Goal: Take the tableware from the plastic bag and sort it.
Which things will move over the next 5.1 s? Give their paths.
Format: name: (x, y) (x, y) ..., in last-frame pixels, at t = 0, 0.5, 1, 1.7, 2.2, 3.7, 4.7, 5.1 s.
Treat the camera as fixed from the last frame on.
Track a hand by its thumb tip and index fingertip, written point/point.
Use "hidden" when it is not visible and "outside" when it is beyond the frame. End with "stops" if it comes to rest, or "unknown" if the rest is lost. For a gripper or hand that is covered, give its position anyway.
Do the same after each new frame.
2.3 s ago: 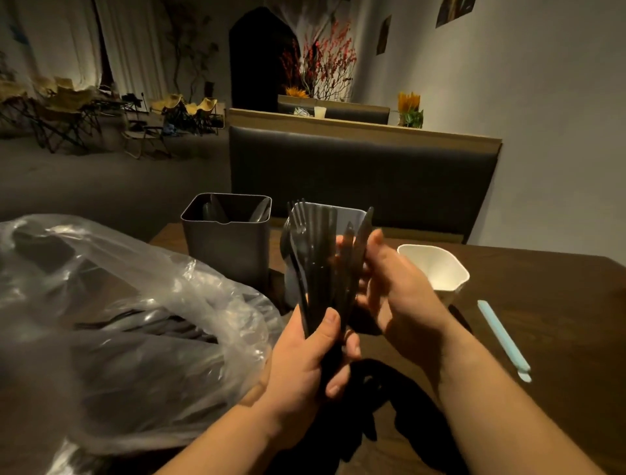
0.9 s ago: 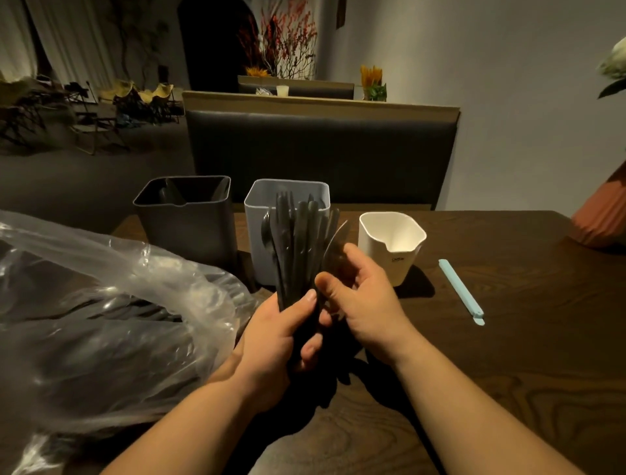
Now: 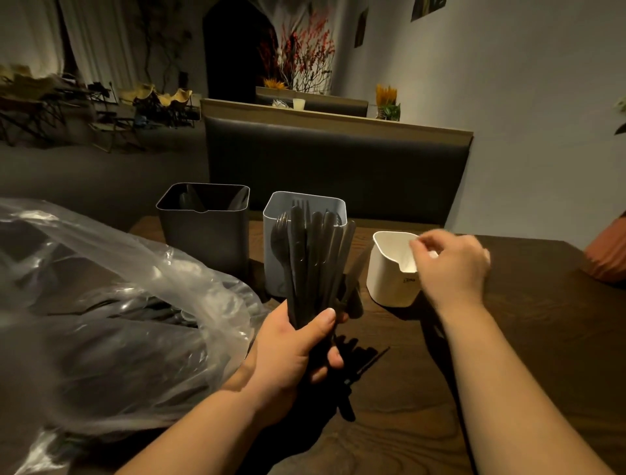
bunch of black cutlery, mainly forks: (311, 279) (317, 285) (307, 281) (272, 277) (275, 275) (287, 277) (243, 269) (223, 264)
few black plastic knives: hidden (362, 273) (384, 276) (340, 273) (322, 317) (375, 299) (327, 175) (240, 161)
left hand: (331, 308)/(336, 311) (342, 321)/(342, 311) (333, 318)/(331, 319) (307, 289)/(315, 294) (307, 296)/(307, 293) (322, 305)/(314, 301) (287, 287)/(286, 300) (269, 280)/(262, 290)
right hand: (416, 238)/(417, 238) (359, 256)/(353, 267) (428, 241)/(411, 243) (363, 272)/(362, 268) (322, 328)/(324, 324) (353, 268)/(357, 274) (323, 147)/(319, 157) (235, 143)/(226, 149)

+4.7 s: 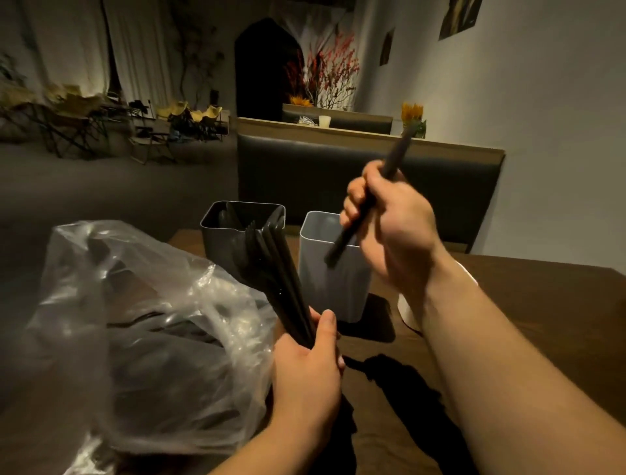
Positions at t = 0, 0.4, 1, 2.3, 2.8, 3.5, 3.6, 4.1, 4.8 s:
bunch of black cutlery, mainly forks: (282, 289) (263, 282) (304, 274) (337, 298) (306, 289) (316, 294) (326, 298) (317, 299) (316, 298)
few black plastic knives: (370, 201) (280, 183) hidden hidden hidden hidden hidden hidden hidden
few black plastic knives: hidden hidden hidden (407, 303) (388, 285) (402, 305) (403, 303) (409, 294) (400, 298)
left hand: (325, 309)/(323, 322) (306, 301)/(300, 311) (328, 288)/(340, 311) (372, 336)/(374, 334) (350, 319)/(359, 327) (347, 311)/(353, 325) (352, 315)/(356, 314) (341, 310)/(351, 316) (346, 319)/(345, 327)
right hand: (366, 174)/(363, 184) (276, 166)/(268, 171) (346, 230)/(340, 226) (421, 283)/(407, 286) (370, 330)/(348, 301) (422, 288)/(408, 276) (426, 286)/(410, 274) (425, 283)/(416, 263) (420, 280)/(409, 274)

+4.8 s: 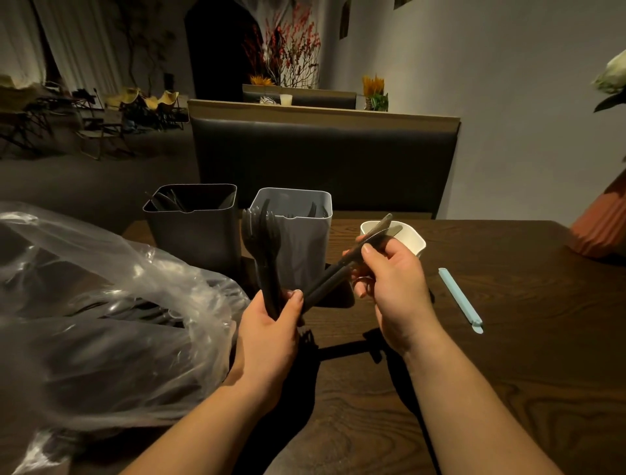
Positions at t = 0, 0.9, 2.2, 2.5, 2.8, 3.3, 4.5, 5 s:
bunch of black cutlery, mainly forks: (267, 272) (229, 248) (300, 270) (306, 280) (307, 281) (319, 279) (340, 273) (347, 153)
few black plastic knives: (347, 262) (241, 155) hidden hidden hidden hidden hidden hidden
black plastic knife: hidden hidden hidden hidden hidden hidden (297, 272) (280, 266)
left hand: (298, 288)/(298, 296) (242, 267)/(266, 277) (293, 284)/(302, 303) (307, 292)/(314, 306) (311, 296)/(320, 310) (311, 291)/(325, 309) (305, 289)/(317, 286) (277, 283)/(298, 286)
right hand: (365, 244)/(355, 239) (256, 133)/(255, 125) (302, 258)/(299, 250) (348, 258)/(331, 250) (340, 257)/(328, 253) (334, 267)/(351, 226) (362, 244)/(358, 230) (369, 117)/(375, 95)

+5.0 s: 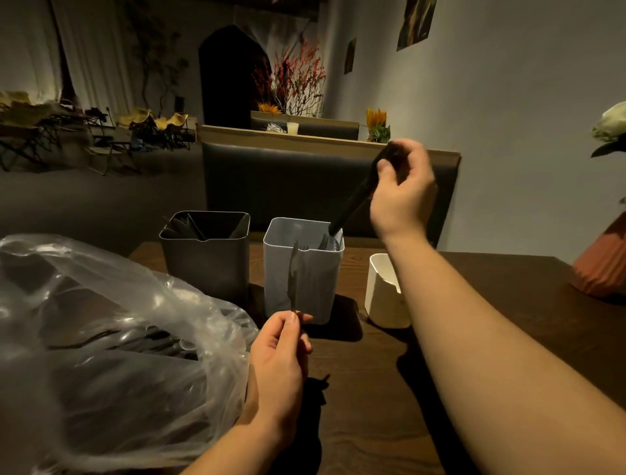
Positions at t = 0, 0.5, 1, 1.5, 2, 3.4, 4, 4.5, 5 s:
clear plastic bag: (117, 357) (117, 357) (117, 357) (117, 357) (117, 357) (178, 349) (166, 355) (155, 345) (157, 334)
bunch of black cutlery, mainly forks: (362, 191) (327, 243) hidden hidden hidden (323, 239) stops
black plastic knife: (294, 299) (299, 299) (314, 250) (244, 182) hidden (243, 222) stops
left hand: (291, 316)/(311, 320) (294, 316)/(314, 315) (299, 313)/(311, 320) (285, 309)/(296, 322) (331, 335)/(333, 359) (128, 355)/(109, 354) (137, 355)/(125, 344) (104, 316)/(94, 305) (72, 197)/(64, 198)
right hand: (385, 159)/(391, 139) (336, 219)/(327, 215) (317, 225)/(321, 192) (260, 145)/(289, 113) (245, 207)/(241, 187) (207, 344)/(174, 278) (153, 368)/(131, 307) (152, 352)/(140, 315) (154, 302)/(127, 248)

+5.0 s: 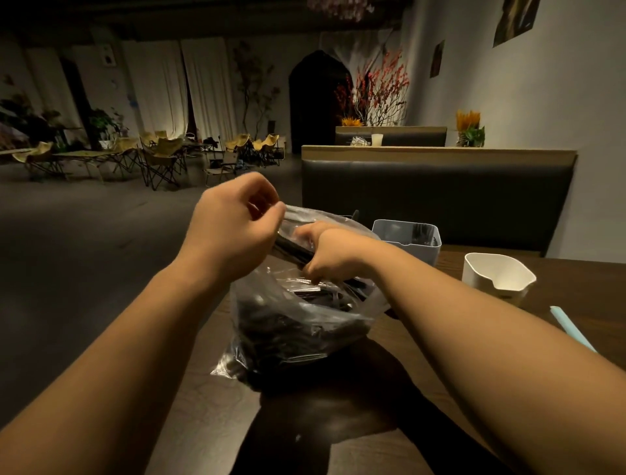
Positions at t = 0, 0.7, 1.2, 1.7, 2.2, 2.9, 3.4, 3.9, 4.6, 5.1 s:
bunch of black cutlery and clear spoons: (308, 260) (390, 199) (463, 251) (453, 274) (444, 275) (440, 282) (442, 283) (443, 284) (441, 283) (439, 277)
few clear plastic spoons: hidden hidden hidden hidden hidden hidden (470, 259) (469, 275) (466, 278) (518, 250)
left hand: (286, 202)/(281, 203) (371, 283)/(370, 274) (475, 335)/(439, 267) (445, 333)/(440, 298) (456, 323)/(453, 304) (451, 336)/(452, 322) (451, 340)/(447, 333) (447, 341)/(439, 335) (453, 341)/(442, 334) (451, 338)/(440, 332)
right hand: (306, 272)/(287, 237) (371, 215)/(361, 196) (442, 260)/(438, 251) (431, 283)/(436, 275) (426, 280)/(445, 263) (479, 260)/(460, 247) (488, 259)/(467, 252) (465, 273)/(466, 266) (459, 280)/(469, 254) (523, 239)/(530, 219)

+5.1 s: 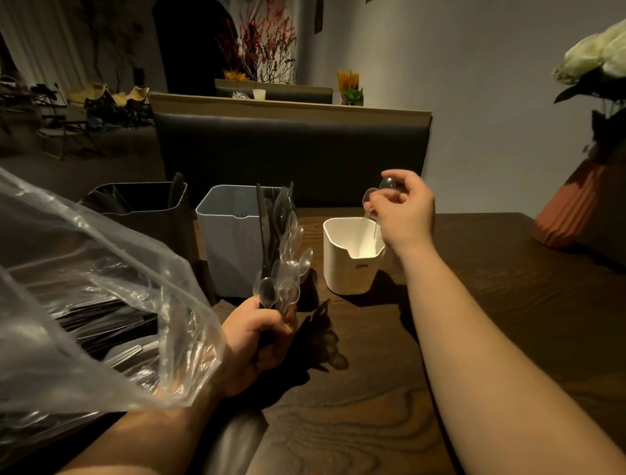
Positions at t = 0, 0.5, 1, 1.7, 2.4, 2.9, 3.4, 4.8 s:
bunch of black cutlery and clear spoons: (279, 257) (279, 256) (275, 253) (287, 267) (284, 265) (297, 270) (281, 266) (281, 264)
few clear plastic spoons: (372, 211) (362, 242) hidden hidden hidden hidden hidden hidden
clear plastic spoon: hidden hidden hidden hidden (313, 257) (321, 258) (342, 256) (343, 242)
left hand: (294, 334)/(283, 327) (295, 332)/(287, 322) (288, 337)/(286, 321) (283, 348)/(299, 338) (284, 344)/(297, 333) (295, 355)/(297, 342) (290, 352)/(286, 332) (289, 350)/(287, 331)
right hand: (375, 198)/(382, 175) (355, 233)/(352, 230) (321, 216)/(312, 205) (308, 258)/(309, 215) (319, 252)/(322, 230) (327, 243)/(318, 234) (372, 231)/(365, 220) (351, 308)/(354, 300)

